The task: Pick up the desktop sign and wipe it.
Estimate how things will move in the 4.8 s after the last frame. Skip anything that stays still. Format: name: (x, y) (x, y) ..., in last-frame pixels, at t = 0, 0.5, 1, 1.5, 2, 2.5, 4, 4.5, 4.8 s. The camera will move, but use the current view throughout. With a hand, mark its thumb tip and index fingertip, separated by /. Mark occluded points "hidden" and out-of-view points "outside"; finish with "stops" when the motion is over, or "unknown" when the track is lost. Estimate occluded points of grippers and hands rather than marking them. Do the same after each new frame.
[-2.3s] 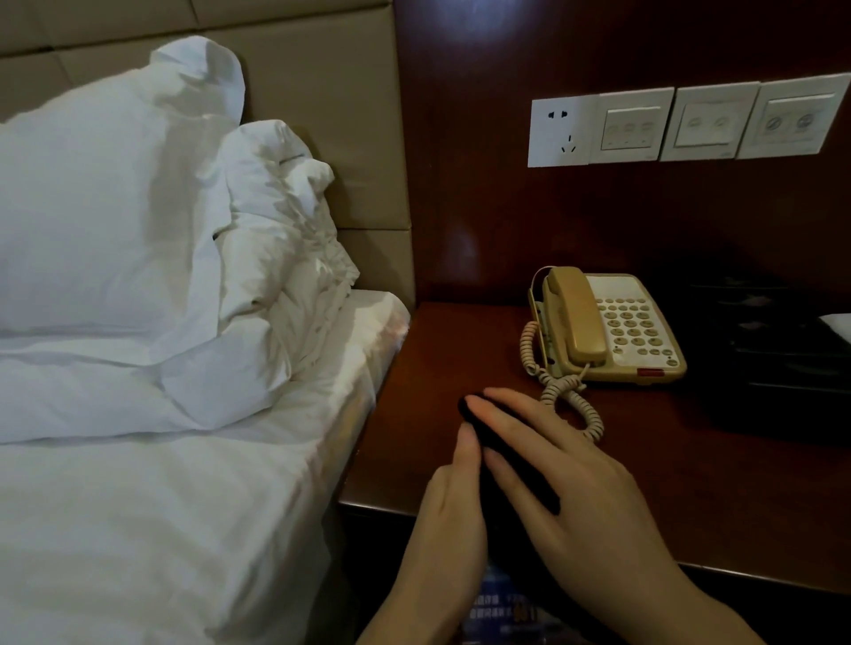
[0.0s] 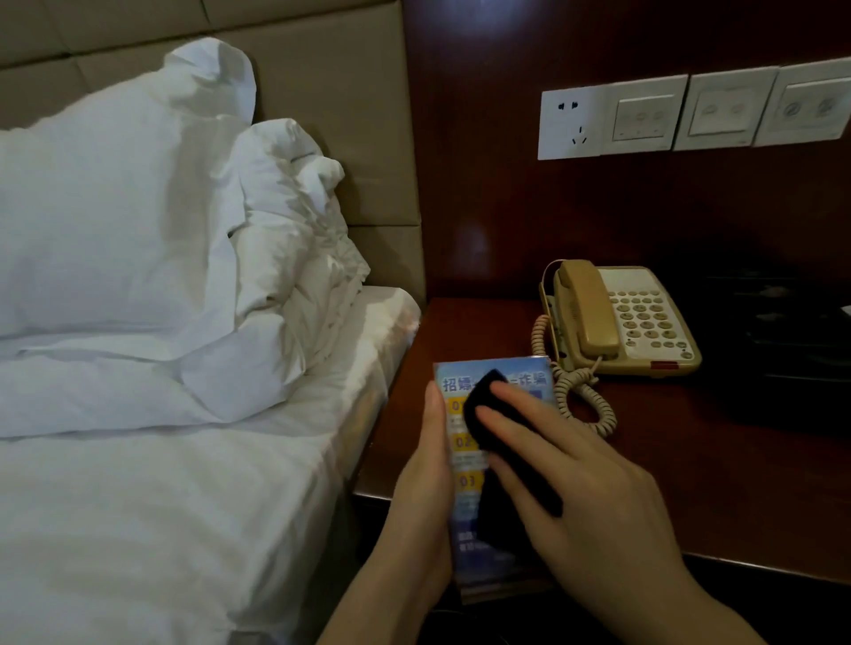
blue acrylic desktop sign: (495, 472) (499, 447) (503, 425) (489, 419) (513, 426) (554, 451) hidden hidden hidden
black cloth: (512, 465) (561, 424) (527, 429) (557, 416) (578, 419) (621, 424) hidden hidden hidden
right hand: (494, 465)/(475, 410) (542, 412)/(540, 362) (518, 454)/(504, 401) (526, 423)/(526, 373) (543, 404)/(555, 344) (598, 365)/(594, 376) unknown

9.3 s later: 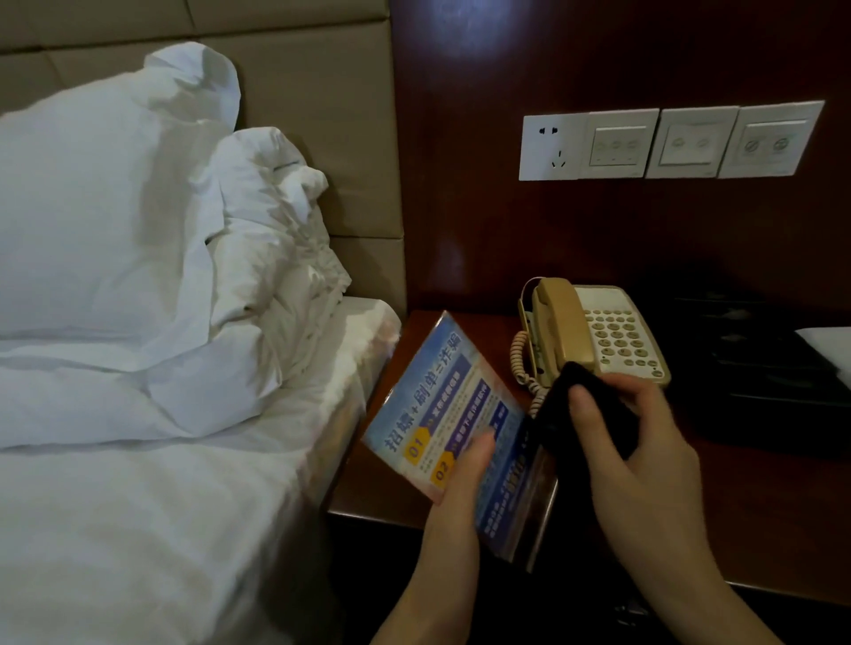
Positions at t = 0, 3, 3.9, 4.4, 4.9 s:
blue acrylic desktop sign: hidden (449, 430) (459, 395) (424, 392) hidden
black cloth: hidden (547, 487) (536, 497) (521, 493) hidden

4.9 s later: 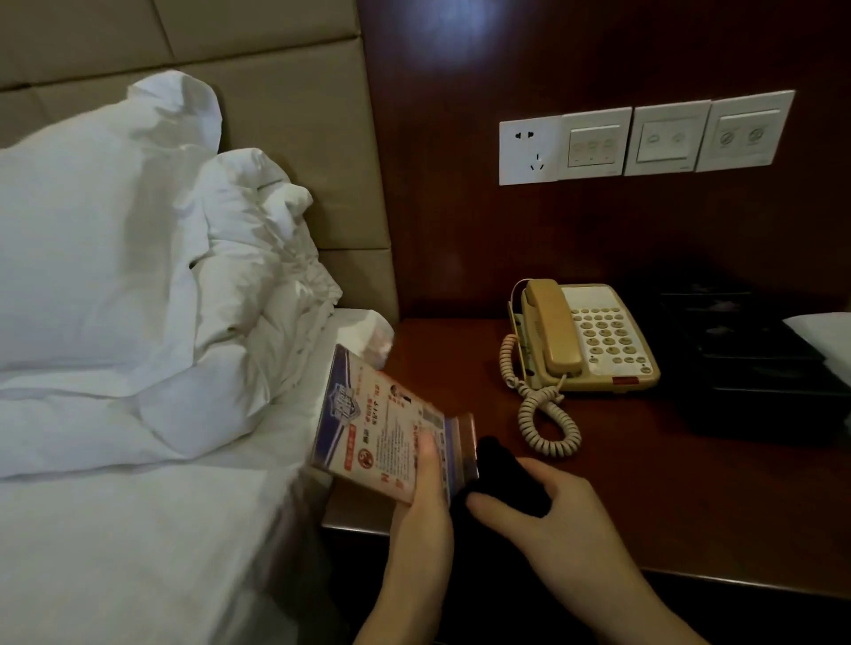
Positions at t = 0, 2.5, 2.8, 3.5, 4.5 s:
black cloth: hidden hidden hidden (562, 496) (538, 499)

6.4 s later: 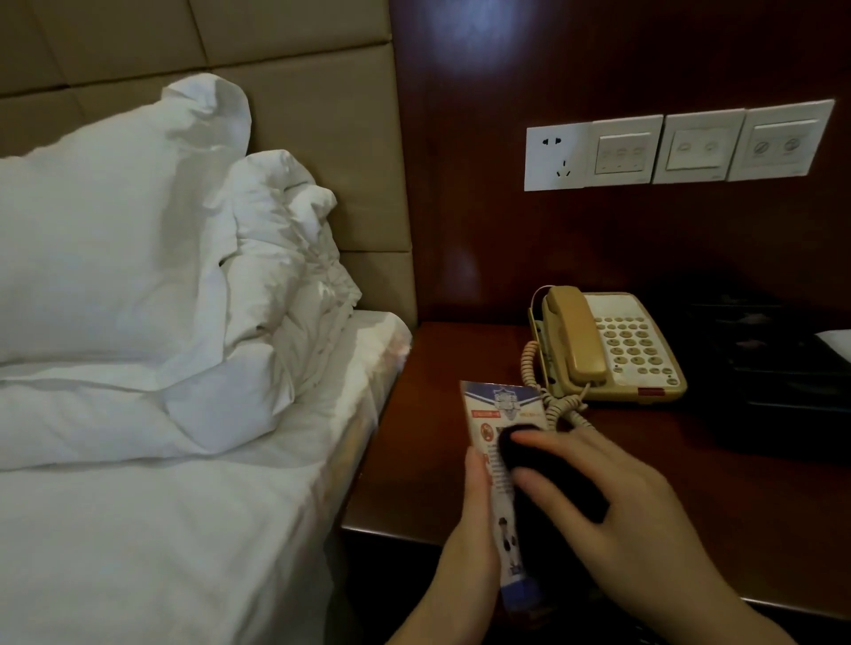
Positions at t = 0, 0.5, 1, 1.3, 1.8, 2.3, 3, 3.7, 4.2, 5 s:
blue acrylic desktop sign: hidden hidden (479, 483) (498, 495) (501, 515) (494, 492) (465, 389) (464, 327) (471, 329) (472, 327)
black cloth: (552, 499) (556, 484) (562, 476) (558, 473) (524, 485) (556, 470) (641, 449) (584, 415) (644, 439) outside
right hand: (526, 479)/(506, 426) (526, 448)/(518, 406) (528, 459)/(521, 415) (526, 472)/(511, 427) (495, 490)/(483, 447) (524, 474)/(509, 423) (608, 406)/(604, 388) (551, 394)/(555, 380) (616, 394)/(615, 386) (832, 414)/(826, 402)

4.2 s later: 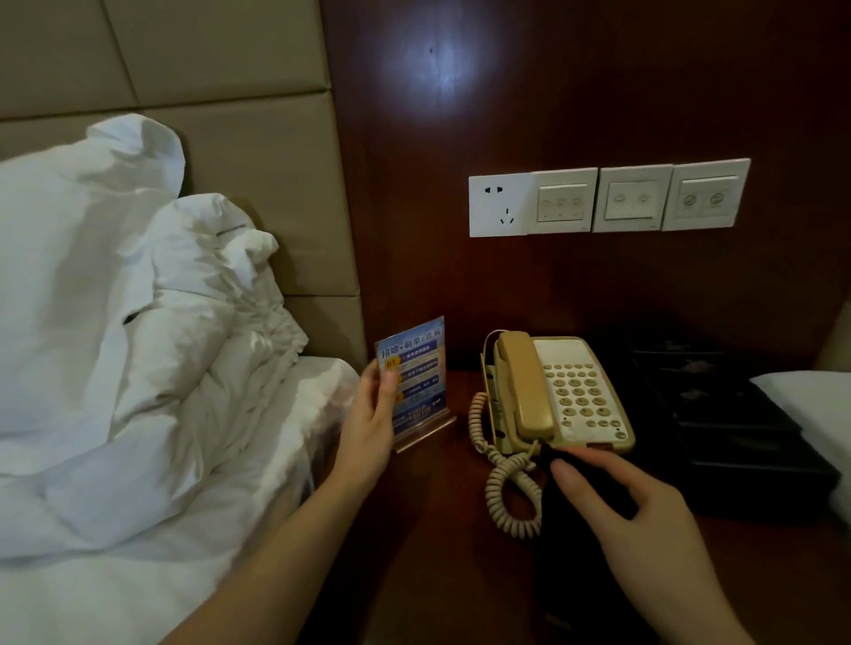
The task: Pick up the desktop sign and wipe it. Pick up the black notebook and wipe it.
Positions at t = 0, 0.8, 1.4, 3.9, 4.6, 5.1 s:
black cloth: (582, 519) (814, 571) (826, 573) (452, 602) (412, 621) (486, 573)
black leather notebook: (707, 388) (719, 388) (693, 387) (403, 603) (389, 593) (405, 616)
left hand: (391, 371)/(390, 359) (717, 391)/(651, 392) (684, 410)/(650, 393) (300, 519)/(369, 485) (301, 517)/(390, 530) (319, 515)/(372, 558)
right hand: (553, 465)/(552, 456) (770, 484)/(763, 469) (778, 475)/(774, 464) (428, 585)/(423, 538) (375, 628)/(377, 584) (468, 532)/(475, 486)

